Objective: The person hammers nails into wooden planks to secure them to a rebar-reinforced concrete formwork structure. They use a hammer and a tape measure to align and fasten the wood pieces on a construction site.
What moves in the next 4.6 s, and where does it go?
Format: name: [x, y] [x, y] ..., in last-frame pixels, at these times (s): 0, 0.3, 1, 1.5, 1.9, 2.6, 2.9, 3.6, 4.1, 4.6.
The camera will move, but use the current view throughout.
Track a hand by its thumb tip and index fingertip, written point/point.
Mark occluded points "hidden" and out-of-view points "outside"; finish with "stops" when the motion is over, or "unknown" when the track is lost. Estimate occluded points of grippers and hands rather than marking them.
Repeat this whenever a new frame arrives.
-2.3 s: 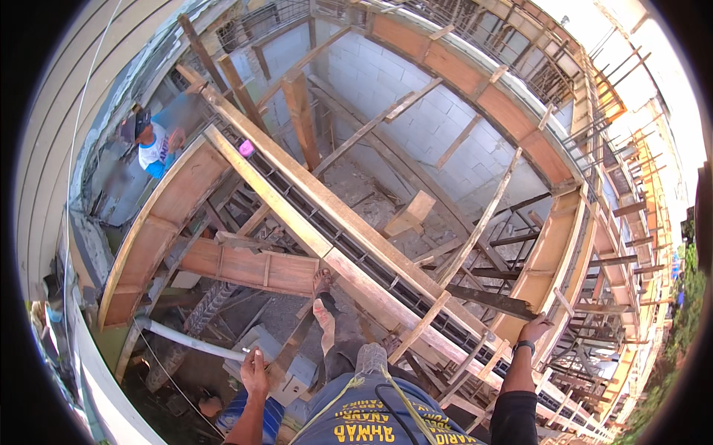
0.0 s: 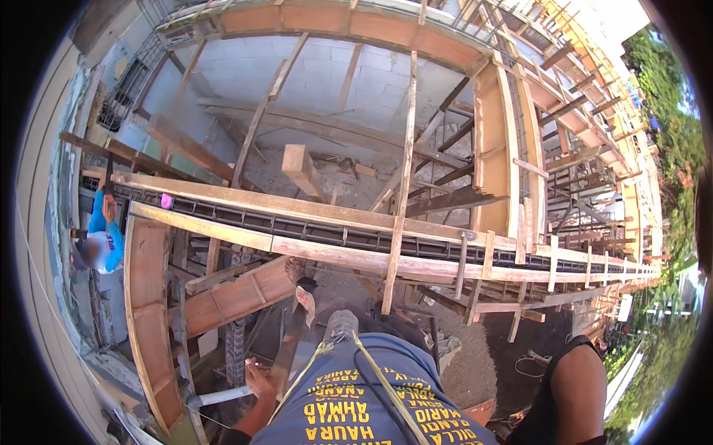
short flat wooden plank: [521, 235] [521, 235] [521, 235] [521, 235] [521, 235] [525, 240] [527, 267] [452, 305] [343, 244] [277, 215]
white cigarette: hidden hidden [486, 227] [488, 220] [489, 220] [486, 222] [488, 219] [341, 267] [274, 303] [279, 353]
left hand: [249, 358]/[257, 357] [244, 321]/[243, 319] [482, 248]/[486, 233] [487, 238]/[489, 221] [487, 238]/[491, 222] [485, 240]/[489, 224] [487, 240]/[491, 222] [356, 290]/[345, 270] [299, 308]/[278, 299] [301, 354]/[284, 350]

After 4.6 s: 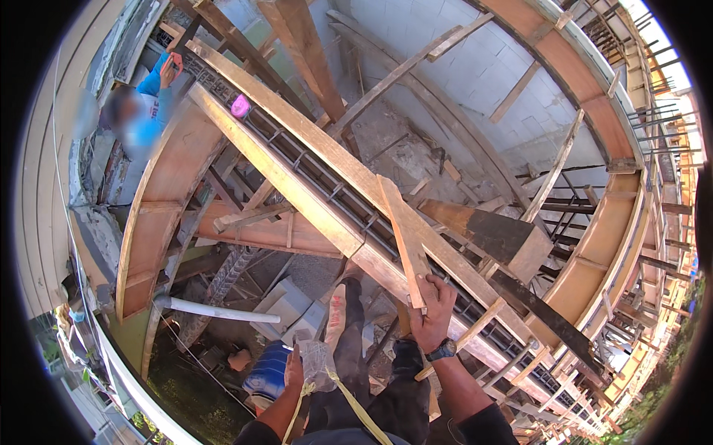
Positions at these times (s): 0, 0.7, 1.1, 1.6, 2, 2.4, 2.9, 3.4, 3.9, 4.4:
short flat wooden plank: [403, 239] [378, 231] [381, 233] [397, 214] stops
left hand: [311, 364]/[294, 347] [301, 402]/[288, 388] [307, 403]/[293, 389] [311, 412]/[305, 404] [308, 407]/[296, 394] [307, 403]/[295, 387] [308, 410]/[307, 407] [308, 404]/[296, 389] stops
right hand: [414, 303]/[419, 278] [356, 298]/[361, 276] [381, 247]/[393, 244] [400, 223]/[399, 226] [398, 223]/[398, 230] [394, 224]/[397, 233] [393, 231]/[390, 236] [391, 233]/[389, 238] stops

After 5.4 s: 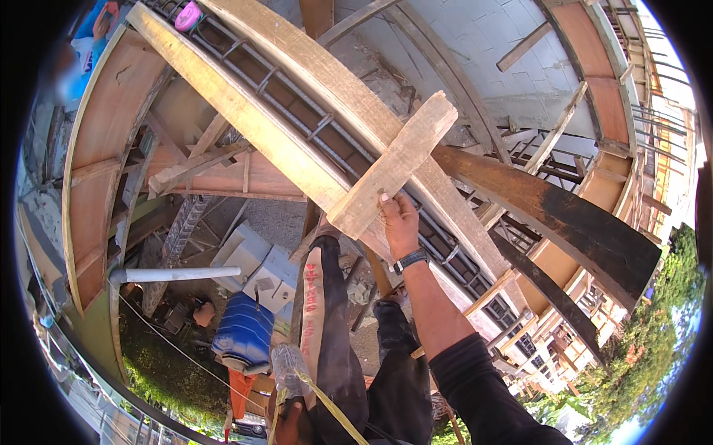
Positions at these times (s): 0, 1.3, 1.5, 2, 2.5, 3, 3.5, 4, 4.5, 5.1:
short flat wooden plank: [393, 165] [384, 188] [384, 187] [386, 184] [387, 183] [387, 182] [389, 182] [396, 183] stops
left hand: [301, 412]/[284, 395] [296, 405]/[288, 393] [295, 403]/[282, 388] [294, 402]/[278, 384] [292, 402]/[279, 388] [285, 400]/[271, 383] [282, 398]/[267, 381] [275, 395]/[267, 381] [287, 361]/[276, 340] [389, 324]/[381, 295]
right hand: [384, 195]/[382, 193] [391, 199]/[394, 201] [396, 189]/[393, 194] [392, 188]/[388, 194] [388, 191]/[386, 194] [385, 190]/[383, 192] [382, 189]/[381, 189] [399, 214]/[399, 209] [450, 313]/[447, 311] [495, 345]/[491, 346]

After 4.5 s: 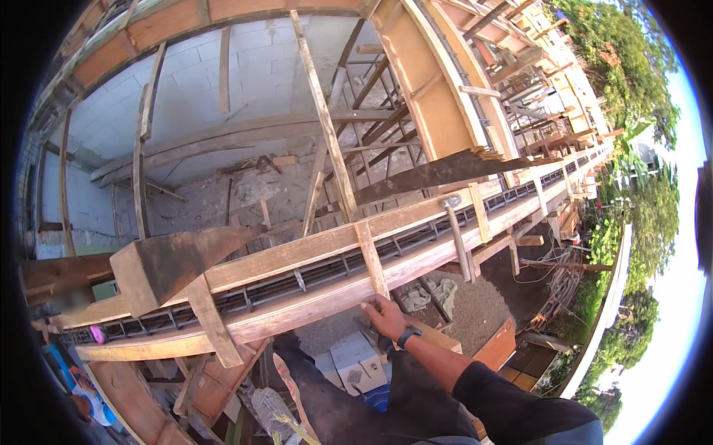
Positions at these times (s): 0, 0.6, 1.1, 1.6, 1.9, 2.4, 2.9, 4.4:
hammer with wooden handle: [458, 236] [458, 236] [458, 236] [458, 236] [458, 236] [458, 233] [511, 279] [354, 379]
white cigarette: hidden hidden [352, 262] [452, 218] [564, 250] hidden hidden hidden
left hand: [306, 435]/[293, 429] [298, 372]/[277, 360] [371, 280]/[350, 260] [462, 244]/[448, 223] [573, 253]/[557, 249] [576, 309]/[564, 300] outside/[424, 435] outside/[374, 442]
right hand: [365, 305]/[366, 304] [475, 249]/[475, 253] [482, 253]/[482, 256] [483, 272]/[481, 273] [463, 281]/[466, 278] [452, 267]/[458, 264] [479, 308]/[482, 310] [363, 404]/[363, 400]

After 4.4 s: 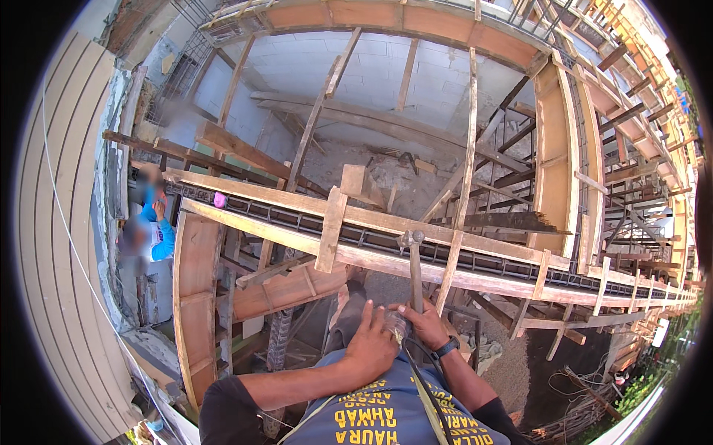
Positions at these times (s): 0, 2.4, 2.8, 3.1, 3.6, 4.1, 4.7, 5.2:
hammer with wooden handle: [416, 273] [403, 277] [395, 271] [391, 271] [375, 249] [353, 243] [348, 246] [339, 252]
left hand: [390, 348]/[390, 334] [358, 363]/[369, 358] [311, 280]/[306, 274] [320, 263]/[319, 262] [317, 256]/[316, 255] [321, 255]/[320, 254] [326, 252]/[322, 251] [329, 252]/[324, 252]
right hand: [402, 308]/[402, 309] [397, 318]/[396, 310] [413, 308]/[414, 303] [410, 298]/[410, 288] [394, 273]/[393, 263] [367, 264]/[368, 254] [360, 265]/[361, 255] [352, 264]/[358, 255]

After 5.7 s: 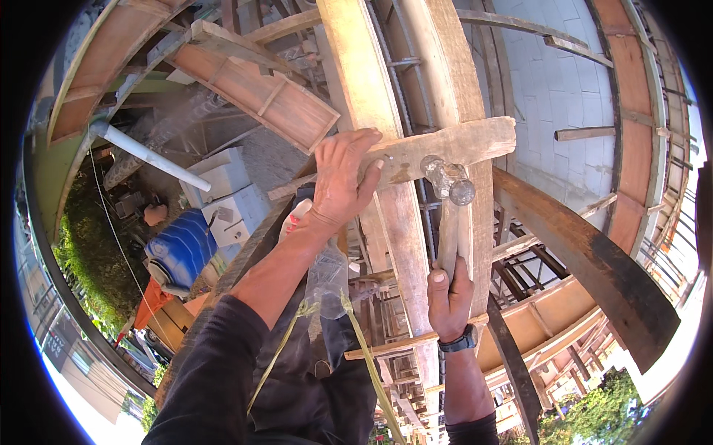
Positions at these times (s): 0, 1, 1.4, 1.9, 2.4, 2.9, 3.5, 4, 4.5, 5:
hammer with wooden handle: [449, 222] [438, 223] [440, 220] [467, 242] [425, 202] [472, 218] [432, 195] [439, 228] [428, 208] [417, 193]
left hand: [374, 159]/[367, 134] [361, 153]/[357, 155] [362, 152]/[358, 151] [364, 153]/[358, 150] [365, 152]/[360, 152] [365, 154]/[360, 152] [362, 153]/[357, 151] [364, 153]/[359, 149] [360, 154]/[359, 153] [359, 155]/[359, 156]
right hand: [434, 270]/[436, 260] [424, 276]/[426, 263] [423, 269]/[431, 253] [426, 269]/[434, 256] [423, 250]/[431, 243] [431, 262]/[434, 250] [425, 251]/[429, 252] [425, 253]/[421, 257] [423, 255]/[417, 258] [421, 239]/[416, 248]

